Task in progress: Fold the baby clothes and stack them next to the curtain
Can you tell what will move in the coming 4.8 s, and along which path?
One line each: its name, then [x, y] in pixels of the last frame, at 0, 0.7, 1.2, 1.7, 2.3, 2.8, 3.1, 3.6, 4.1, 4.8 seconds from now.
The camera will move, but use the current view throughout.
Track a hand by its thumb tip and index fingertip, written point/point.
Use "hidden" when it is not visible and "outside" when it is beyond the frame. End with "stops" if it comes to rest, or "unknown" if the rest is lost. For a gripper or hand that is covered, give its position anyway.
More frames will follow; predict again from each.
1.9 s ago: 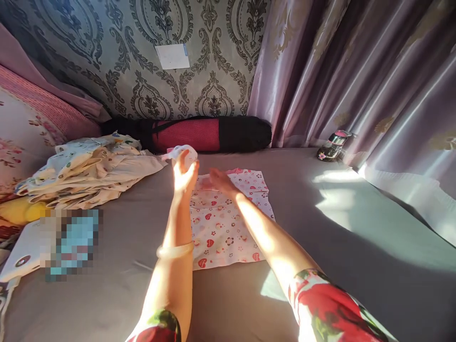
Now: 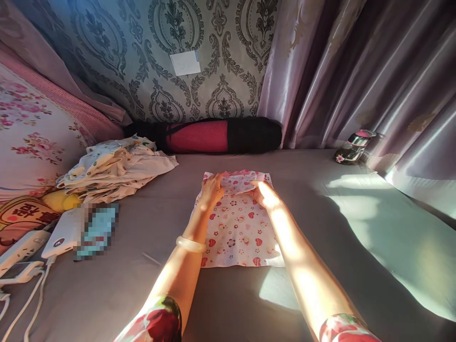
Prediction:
left hand: [218, 185]/[226, 174] [216, 182]/[216, 176] [223, 185]/[217, 177] [224, 187]/[221, 179] [225, 185]/[225, 182] [226, 183]/[224, 173] [228, 184]/[227, 177] [229, 185]/[230, 176] [229, 185]/[230, 177] [216, 180]/[217, 174]
right hand: [250, 182]/[248, 176] [256, 182]/[259, 177] [263, 183]/[267, 171] [264, 189]/[256, 182] [251, 179]/[254, 177] [251, 179]/[249, 169] [249, 179]/[246, 171] [247, 181]/[245, 171] [245, 181]/[245, 172] [238, 181]/[239, 173]

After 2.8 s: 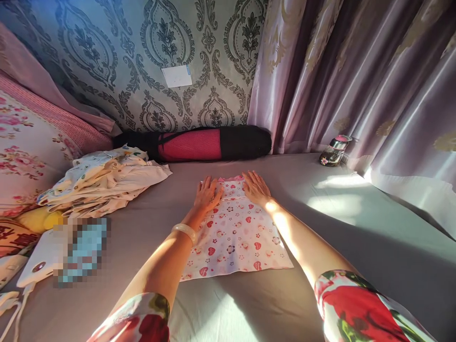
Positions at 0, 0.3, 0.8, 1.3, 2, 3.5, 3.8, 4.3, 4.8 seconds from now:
left hand: [221, 189]/[218, 180] [223, 191]/[222, 183] [224, 192]/[224, 183] [224, 191]/[224, 184] [212, 187]/[211, 181] [202, 201]/[196, 201] [197, 209]/[194, 208] [193, 222]/[189, 221] [191, 260]/[193, 255]
right hand: [245, 184]/[243, 174] [243, 185]/[240, 177] [241, 187]/[239, 177] [240, 187]/[239, 178] [233, 187]/[233, 179] unknown

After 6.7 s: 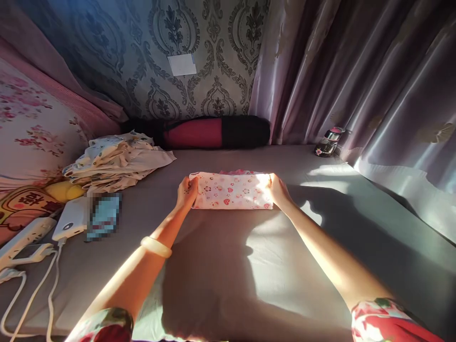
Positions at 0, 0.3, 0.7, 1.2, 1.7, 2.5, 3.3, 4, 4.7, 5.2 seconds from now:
left hand: [197, 178]/[197, 184] [199, 173]/[199, 176] [200, 174]/[197, 177] [196, 188]/[191, 187] [197, 194]/[200, 190] [221, 185]/[222, 177] [223, 183]/[218, 175] [221, 184]/[213, 176] [204, 190]/[203, 182] [200, 189]/[201, 183]
right hand: [268, 182]/[264, 182] [261, 173]/[261, 174] [259, 173]/[261, 174] [267, 182]/[268, 184] [268, 194]/[267, 190] [228, 187]/[225, 178] [234, 184]/[235, 176] [246, 182]/[249, 174] stops

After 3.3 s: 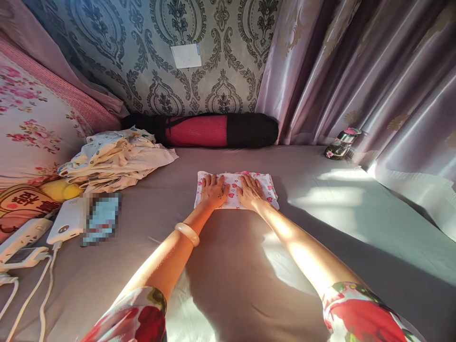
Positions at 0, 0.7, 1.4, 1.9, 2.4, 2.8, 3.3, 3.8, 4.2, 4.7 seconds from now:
left hand: [227, 186]/[222, 177] [225, 187]/[217, 177] [208, 193]/[206, 183] [203, 193]/[204, 185] [202, 193]/[203, 185] [201, 192]/[203, 184] [199, 191]/[203, 184] [196, 190]/[201, 184] [193, 189]/[198, 183] [189, 189]/[194, 183]
right hand: [239, 188]/[240, 178] [252, 185]/[255, 176] [251, 182]/[253, 173] [250, 183]/[252, 175] [241, 183]/[244, 174] [231, 183]/[235, 174] [224, 184]/[227, 175] [212, 185]/[216, 176] [212, 185]/[215, 177] [199, 184]/[200, 176]

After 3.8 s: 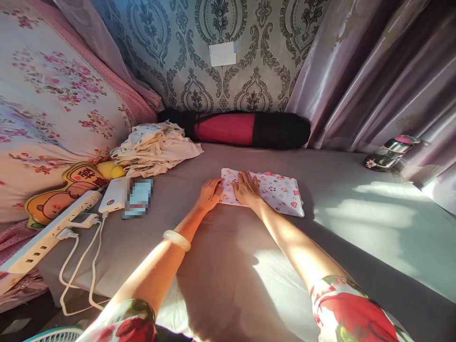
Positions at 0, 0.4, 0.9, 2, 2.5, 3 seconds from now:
left hand: [219, 185]/[224, 180] [216, 184]/[221, 179] [212, 183]/[218, 178] [215, 185]/[221, 179] [230, 195]/[233, 185] [231, 196]/[234, 185]
right hand: [234, 182]/[238, 174] [234, 182]/[238, 174] [222, 180]/[223, 172] [224, 189]/[224, 179] [243, 192]/[245, 181] [262, 190]/[264, 179]

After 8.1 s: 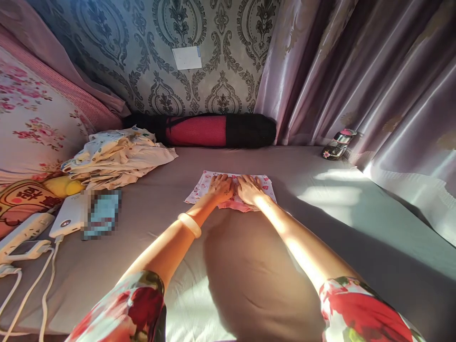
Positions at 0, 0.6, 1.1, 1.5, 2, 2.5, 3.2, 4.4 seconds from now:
left hand: [232, 185]/[231, 182] [232, 184]/[233, 177] [231, 182]/[227, 177] [225, 186]/[225, 177] [222, 185]/[223, 178] [220, 183]/[216, 176] [212, 189]/[211, 182] [200, 188]/[202, 183]
right hand: [239, 186]/[235, 179] [237, 186]/[235, 178] [240, 184]/[242, 177] [242, 187]/[243, 180] [245, 187]/[244, 179] [252, 182]/[259, 177] [247, 188]/[252, 180] [224, 192]/[228, 182]

